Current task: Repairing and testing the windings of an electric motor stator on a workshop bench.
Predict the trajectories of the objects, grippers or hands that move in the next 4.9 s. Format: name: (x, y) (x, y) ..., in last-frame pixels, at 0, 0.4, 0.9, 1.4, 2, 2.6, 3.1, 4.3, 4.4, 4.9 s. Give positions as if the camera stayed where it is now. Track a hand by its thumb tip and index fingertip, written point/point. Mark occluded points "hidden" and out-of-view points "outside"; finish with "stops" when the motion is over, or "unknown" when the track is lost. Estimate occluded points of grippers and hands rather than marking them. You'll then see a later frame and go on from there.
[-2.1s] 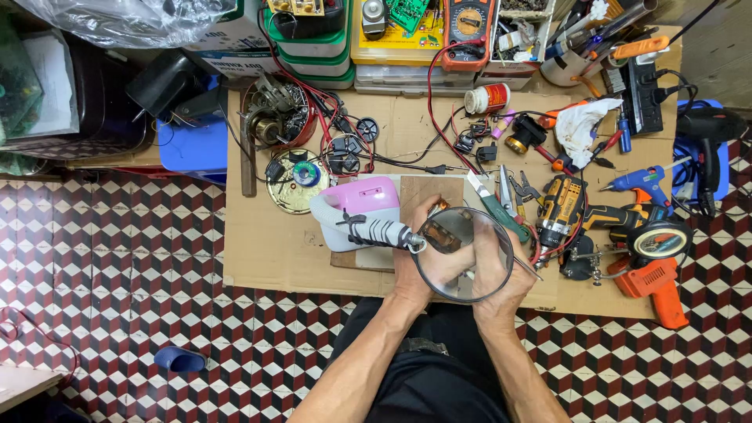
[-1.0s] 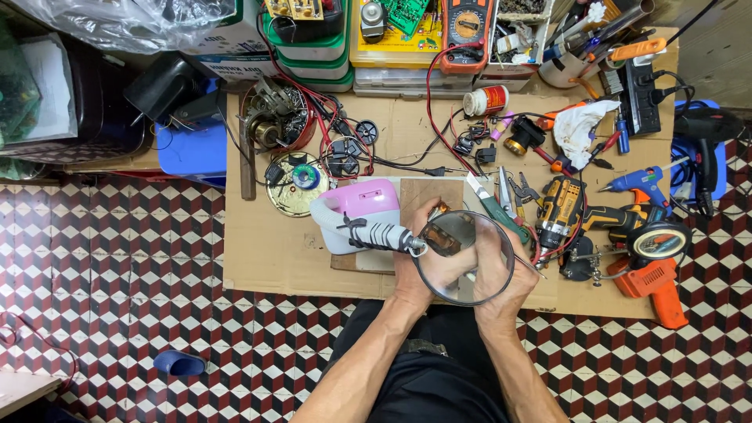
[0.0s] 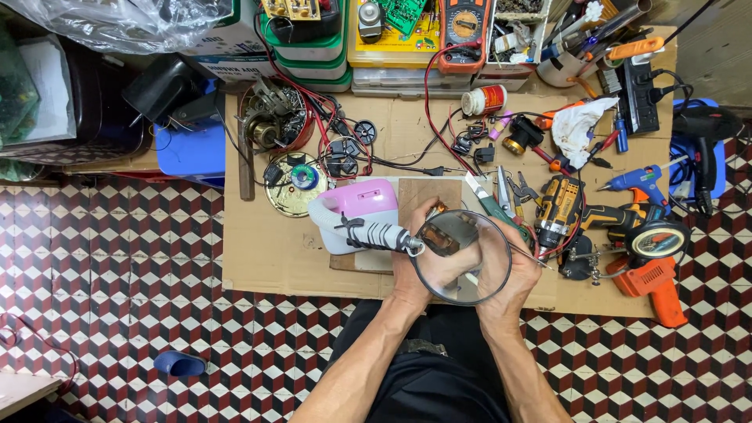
metal tweezers: (515, 248) (516, 249) (504, 257) (491, 258) (507, 260) (501, 260) (489, 261) (480, 262) (486, 261) (506, 267)
left hand: (477, 246)/(431, 203) (481, 249)/(431, 200) (476, 240)/(432, 198) (470, 235)/(433, 198) (481, 246)/(431, 199) (475, 241)/(433, 198) (466, 234)/(433, 199) (464, 233)/(435, 197) (468, 235)/(433, 197) (477, 245)/(430, 199)
right hand: (486, 228)/(481, 221) (484, 227)/(481, 219) (473, 230)/(481, 221) (470, 229)/(477, 220) (479, 229)/(481, 227) (475, 230)/(480, 222) (469, 230)/(475, 217) (463, 232)/(477, 218) (465, 233)/(475, 222) (477, 236)/(487, 230)

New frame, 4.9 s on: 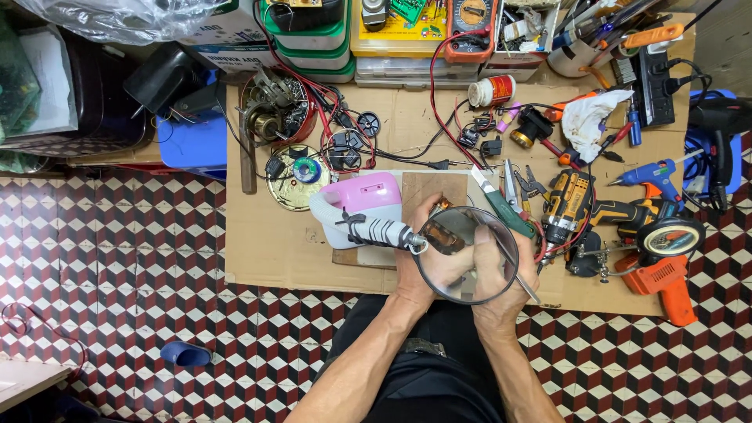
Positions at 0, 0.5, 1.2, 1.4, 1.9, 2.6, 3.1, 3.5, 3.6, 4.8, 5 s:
metal tweezers: (511, 266) (511, 265) (514, 268) (514, 268) (506, 263) (490, 260) (488, 260) (486, 263) (484, 263) (508, 257) (507, 257)
left hand: (481, 242)/(435, 195) (482, 245)/(434, 196) (484, 249)/(435, 199) (484, 249)/(435, 199) (478, 238)/(436, 196) (466, 229)/(437, 195) (467, 231)/(438, 196) (465, 230)/(438, 196) (464, 229)/(439, 196) (480, 236)/(436, 192) (479, 235)/(436, 192)
right hand: (483, 233)/(492, 227) (478, 233)/(491, 226) (482, 230)/(490, 229) (481, 231)/(491, 229) (480, 228)/(486, 224) (470, 229)/(476, 216) (470, 228)/(475, 216) (466, 228)/(473, 214) (464, 228)/(472, 214) (478, 225)/(485, 220) (477, 225)/(484, 219)

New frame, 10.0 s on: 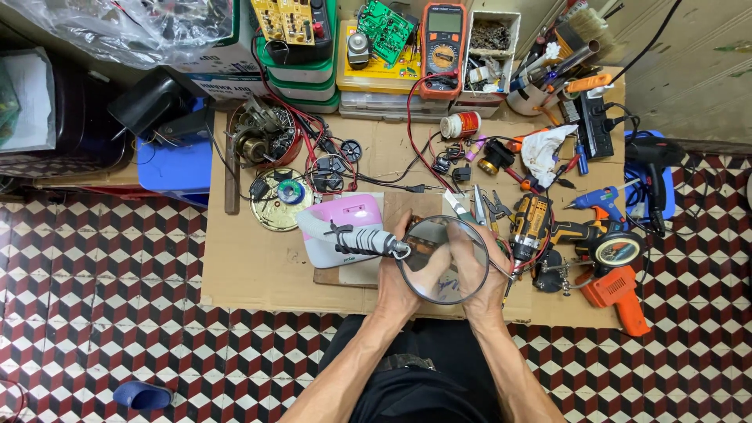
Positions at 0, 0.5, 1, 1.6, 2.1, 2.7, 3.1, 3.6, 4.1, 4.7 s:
small motor stator with copper windings: (419, 240) (415, 242) (417, 243) (423, 254) stops
left hand: (448, 251)/(409, 214) (437, 243)/(407, 217) (429, 240)/(404, 216) (423, 229)/(421, 226) (428, 233)/(424, 227) (427, 231)/(425, 225) (428, 233)/(425, 226) (431, 238)/(427, 224) stops

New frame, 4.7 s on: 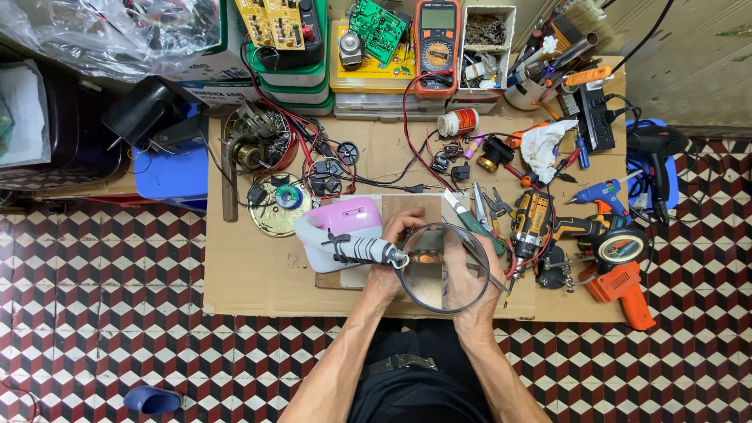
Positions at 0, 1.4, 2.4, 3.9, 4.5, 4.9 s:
metal tweezers: (483, 269) (492, 269) (489, 265) (478, 273) (464, 276) (456, 278)
right hand: (451, 240)/(459, 235) (457, 241)/(460, 235) (451, 239)/(454, 232) (443, 244)/(450, 237) (435, 245)/(444, 237) (431, 250)/(443, 237)

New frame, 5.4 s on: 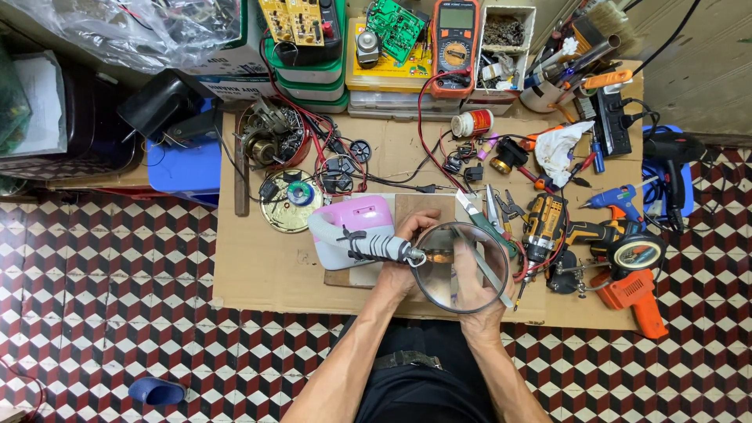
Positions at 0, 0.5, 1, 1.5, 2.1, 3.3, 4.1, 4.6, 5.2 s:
metal tweezers: (486, 271) (483, 273) (479, 278) (485, 270) (490, 269) (493, 268) (500, 269) (502, 267) (505, 262)
right hand: (461, 248)/(471, 233) (458, 250)/(463, 236) (452, 249)/(456, 235) (453, 246)/(460, 231) (462, 244)/(468, 230) stops

